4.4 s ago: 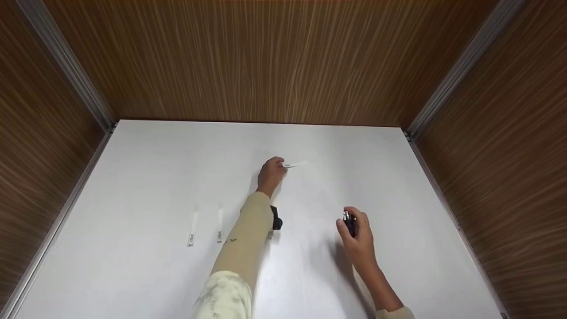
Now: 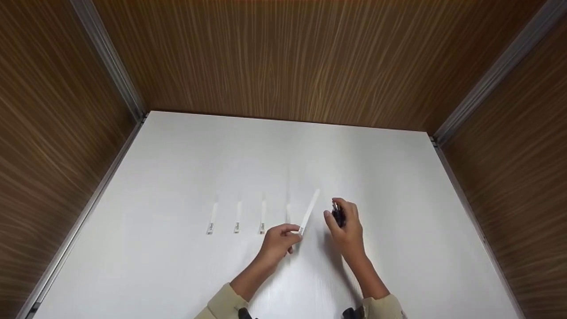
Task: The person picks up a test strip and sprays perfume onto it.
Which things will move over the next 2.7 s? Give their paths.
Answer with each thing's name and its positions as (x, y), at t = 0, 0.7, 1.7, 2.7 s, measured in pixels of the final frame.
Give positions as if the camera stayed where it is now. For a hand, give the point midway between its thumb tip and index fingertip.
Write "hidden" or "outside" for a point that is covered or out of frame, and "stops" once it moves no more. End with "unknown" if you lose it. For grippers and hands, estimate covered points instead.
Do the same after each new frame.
dark perfume bottle: hidden (334, 214) (344, 214) (367, 211)

